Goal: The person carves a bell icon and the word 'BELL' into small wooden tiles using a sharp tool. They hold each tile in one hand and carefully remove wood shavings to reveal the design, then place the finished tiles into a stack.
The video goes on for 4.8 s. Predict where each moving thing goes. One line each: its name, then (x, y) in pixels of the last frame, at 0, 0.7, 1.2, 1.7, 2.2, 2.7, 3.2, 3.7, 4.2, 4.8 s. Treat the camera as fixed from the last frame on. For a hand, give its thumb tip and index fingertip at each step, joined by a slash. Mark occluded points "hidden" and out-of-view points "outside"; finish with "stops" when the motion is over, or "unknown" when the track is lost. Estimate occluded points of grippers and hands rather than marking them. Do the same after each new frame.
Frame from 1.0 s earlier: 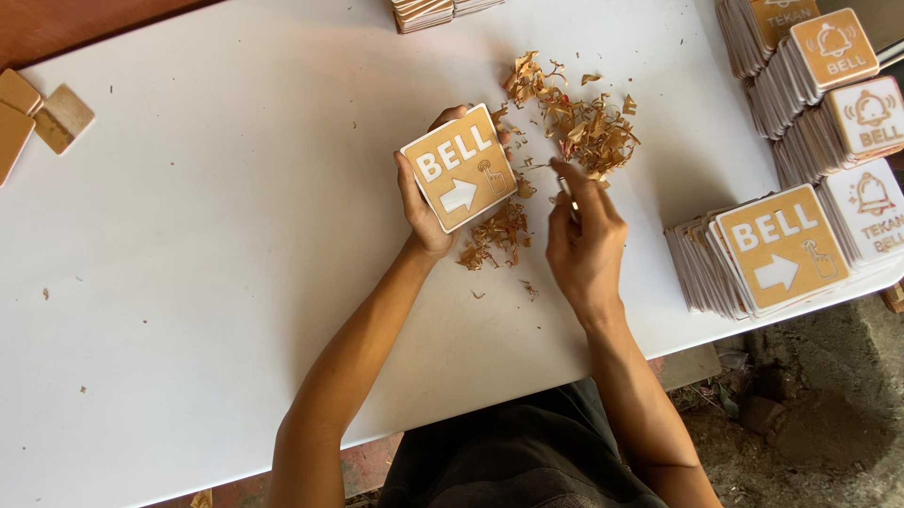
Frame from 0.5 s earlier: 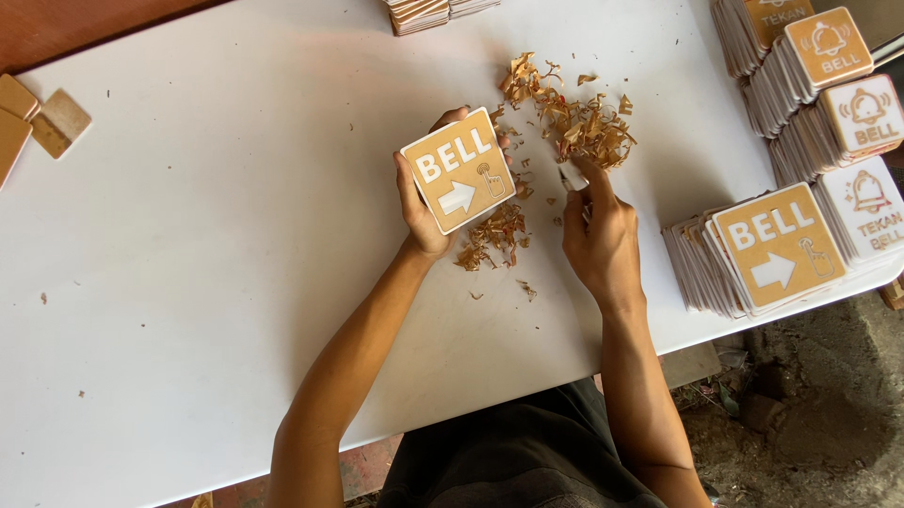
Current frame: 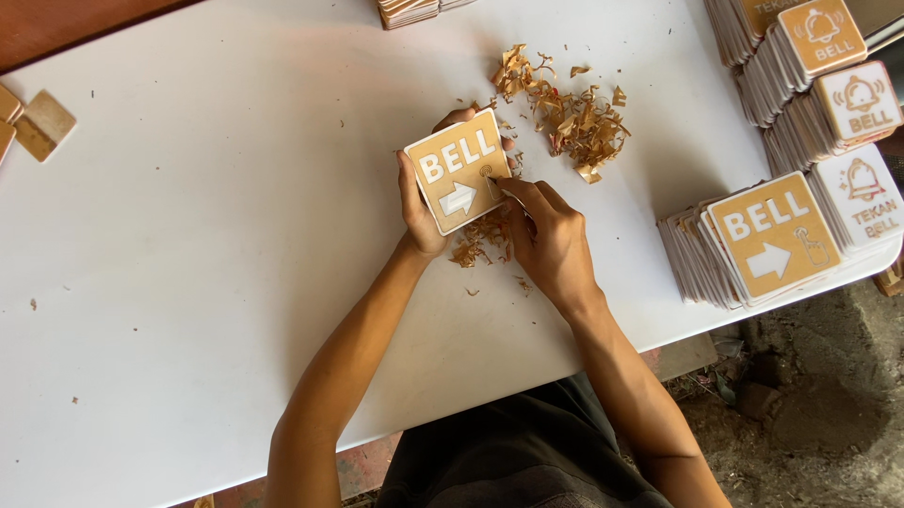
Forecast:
square BELL arrow tile: (459, 171) (458, 171) (460, 173) (463, 174) (478, 184) (462, 174) stops
small metal carving tool: (514, 202) (510, 204) (509, 205) (514, 205) (513, 201) (570, 188) (562, 193) (534, 200) (547, 192) (554, 191)
left hand: (393, 152)/(469, 112) (390, 153)/(465, 114) (389, 154)/(466, 115) (395, 157)/(469, 118) (413, 164)/(493, 128) (395, 156)/(474, 116) (393, 153)/(470, 115) (395, 154)/(471, 116) (402, 147)/(475, 115) (409, 146)/(487, 122)
right hand: (512, 203)/(501, 185) (503, 205)/(496, 181) (502, 207)/(497, 182) (503, 207)/(508, 182) (509, 197)/(509, 184) (557, 176)/(563, 209) (540, 200)/(526, 181) (520, 197)/(507, 183) (530, 193)/(509, 177) (523, 187)/(509, 179)

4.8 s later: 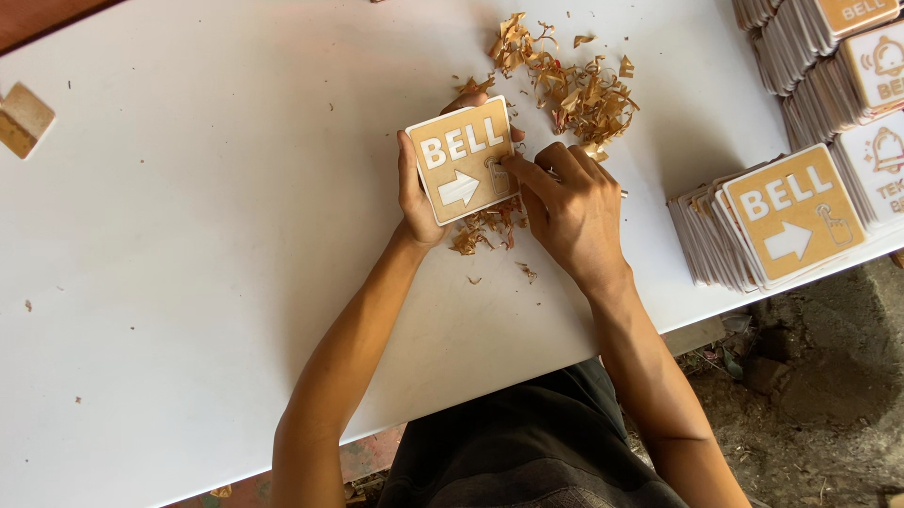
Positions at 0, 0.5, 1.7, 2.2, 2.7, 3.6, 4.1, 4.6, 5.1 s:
small metal carving tool: (557, 174) (555, 176) (522, 180) (552, 187) (518, 185) (541, 193) (544, 192) (545, 196) (564, 196)
left hand: (399, 130)/(483, 101) (395, 127)/(477, 95) (416, 131)/(500, 107) (405, 128)/(487, 99) (415, 134)/(497, 108) (399, 124)/(480, 91) stops
right hand: (523, 170)/(508, 162) (529, 173)/(505, 163) (509, 173)/(504, 166) (524, 178)/(539, 177) (508, 178)/(505, 175) (536, 200)/(509, 145) (516, 185)/(534, 187) (522, 188)/(520, 184) (526, 178)/(516, 178)

